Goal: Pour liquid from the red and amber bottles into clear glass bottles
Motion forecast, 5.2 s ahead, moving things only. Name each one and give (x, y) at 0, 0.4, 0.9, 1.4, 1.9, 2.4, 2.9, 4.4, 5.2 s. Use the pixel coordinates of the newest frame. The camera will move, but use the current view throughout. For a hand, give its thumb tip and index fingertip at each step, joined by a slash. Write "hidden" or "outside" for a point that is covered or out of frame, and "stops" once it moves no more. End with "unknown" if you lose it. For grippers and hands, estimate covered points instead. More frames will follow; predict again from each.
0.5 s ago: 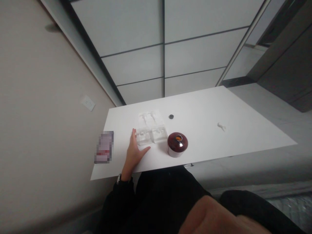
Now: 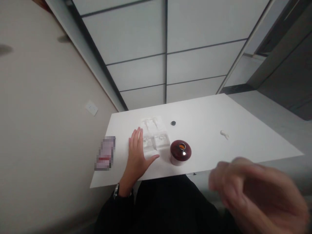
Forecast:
red-amber bottle: (180, 152) (179, 154) (194, 155) (175, 156) (173, 157) (173, 158) (171, 157) stops
clear square glass bottle: (162, 141) (163, 140) (165, 148) (149, 167) (148, 163) (150, 158) (149, 156) (153, 152) (152, 151)
left hand: (157, 152)/(142, 129) (165, 149)/(162, 132) (167, 155)/(166, 134) (152, 174)/(143, 155) (152, 171)/(141, 154) (153, 168)/(143, 146) (157, 164)/(149, 140) (161, 164)/(159, 136) (158, 162)/(159, 135)
right hand: (223, 187)/(223, 169) (173, 161)/(183, 141) (185, 161)/(192, 147) (166, 163)/(173, 147) (166, 165)/(172, 147) (166, 167)/(175, 150) (166, 167)/(171, 149) stops

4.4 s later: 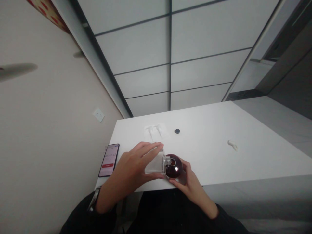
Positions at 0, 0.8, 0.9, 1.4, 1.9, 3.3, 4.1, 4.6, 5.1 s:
clear square glass bottle: (156, 162) (155, 162) (155, 162) (155, 161) (155, 161) (158, 159) (159, 159) (160, 158) (162, 158)
left hand: (164, 177)/(163, 147) (161, 174)/(162, 146) (161, 173)/(162, 146) (158, 173)/(162, 146) (158, 172)/(163, 146) (156, 173)/(167, 146) (157, 172)/(167, 146) (157, 173)/(168, 147) (157, 172)/(169, 148)

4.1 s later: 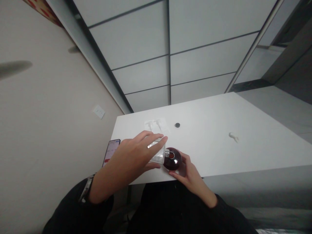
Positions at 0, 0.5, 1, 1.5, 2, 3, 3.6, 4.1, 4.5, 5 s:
red-amber bottle: (174, 161) (174, 161) (175, 161) (174, 161) (175, 161) (175, 161) (176, 162) (178, 163) (181, 165) (184, 165)
clear square glass bottle: (157, 152) (158, 152) (160, 152) (161, 153) (161, 153) (166, 153) (167, 152) (160, 140) stops
left hand: (156, 164)/(164, 139) (155, 166)/(166, 141) (155, 165)/(167, 142) (156, 165)/(166, 141) (155, 166)/(166, 142) (159, 157)/(171, 142) (162, 151)/(170, 144) (167, 151)/(173, 147) (169, 153)/(173, 151) (172, 155)/(175, 156)

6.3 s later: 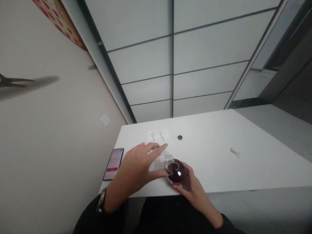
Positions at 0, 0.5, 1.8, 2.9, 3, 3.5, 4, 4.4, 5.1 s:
red-amber bottle: (178, 174) (184, 173) (200, 174) (190, 165) (191, 165) (192, 164) (193, 164) (197, 165) (194, 161)
clear square glass bottle: (154, 158) (154, 158) (169, 175) (175, 176) stops
clear square glass bottle: (160, 162) (168, 146) (170, 150) stops
left hand: (164, 171)/(165, 145) (170, 151)/(168, 136) (171, 186)/(164, 165) (179, 186)/(169, 165) stops
right hand: (173, 183)/(178, 163) (179, 183)/(182, 165) (195, 181)/(200, 163) (199, 168)/(187, 156) (199, 168)/(187, 156) (201, 168)/(186, 157) (202, 168)/(186, 159) (205, 169)/(189, 160) (200, 166)/(188, 156)

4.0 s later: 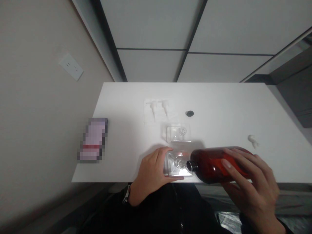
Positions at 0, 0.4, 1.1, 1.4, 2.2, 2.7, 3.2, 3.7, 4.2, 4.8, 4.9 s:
red-amber bottle: (219, 164) (223, 165) (229, 166) (233, 166) (244, 168) (249, 168) (251, 168) (254, 168) (256, 168) (258, 169) (259, 169)
right hand: (223, 166)/(218, 161) (226, 166)/(221, 164) (229, 169)/(234, 164) (233, 169)/(239, 165) (248, 174)/(253, 170) (250, 173)/(254, 170) (252, 178)/(260, 174) (252, 175)/(257, 174) (258, 181)/(258, 176) (265, 182)/(264, 180) (266, 181)/(263, 181)

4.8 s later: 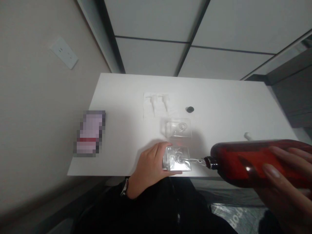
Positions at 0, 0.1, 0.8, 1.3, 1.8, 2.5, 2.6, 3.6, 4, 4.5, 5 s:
red-amber bottle: (258, 164) (259, 164) (239, 164) (262, 189) (287, 211) (276, 198) (272, 195) (232, 154) (230, 152) (226, 150) (226, 150)
clear square glass bottle: (177, 159) (177, 158) (176, 158) (165, 163) (154, 136) (164, 133) (164, 133) (167, 150) stops
left hand: (184, 173)/(172, 147) (184, 172)/(172, 147) (182, 173)/(172, 146) (170, 173)/(162, 148) (157, 143)/(151, 124) (174, 144)/(177, 110) (175, 143)/(178, 109) (175, 159)/(173, 151) (174, 158)/(172, 141) stops
right hand: (263, 177)/(267, 175) (264, 176)/(265, 175) (240, 166)/(262, 165) (233, 195)/(271, 177) (262, 219)/(292, 195) (254, 205)/(281, 185) (250, 201)/(278, 183) (228, 157)/(247, 145) (227, 155)/(248, 143) (225, 152)/(239, 140) (226, 150)/(236, 141)

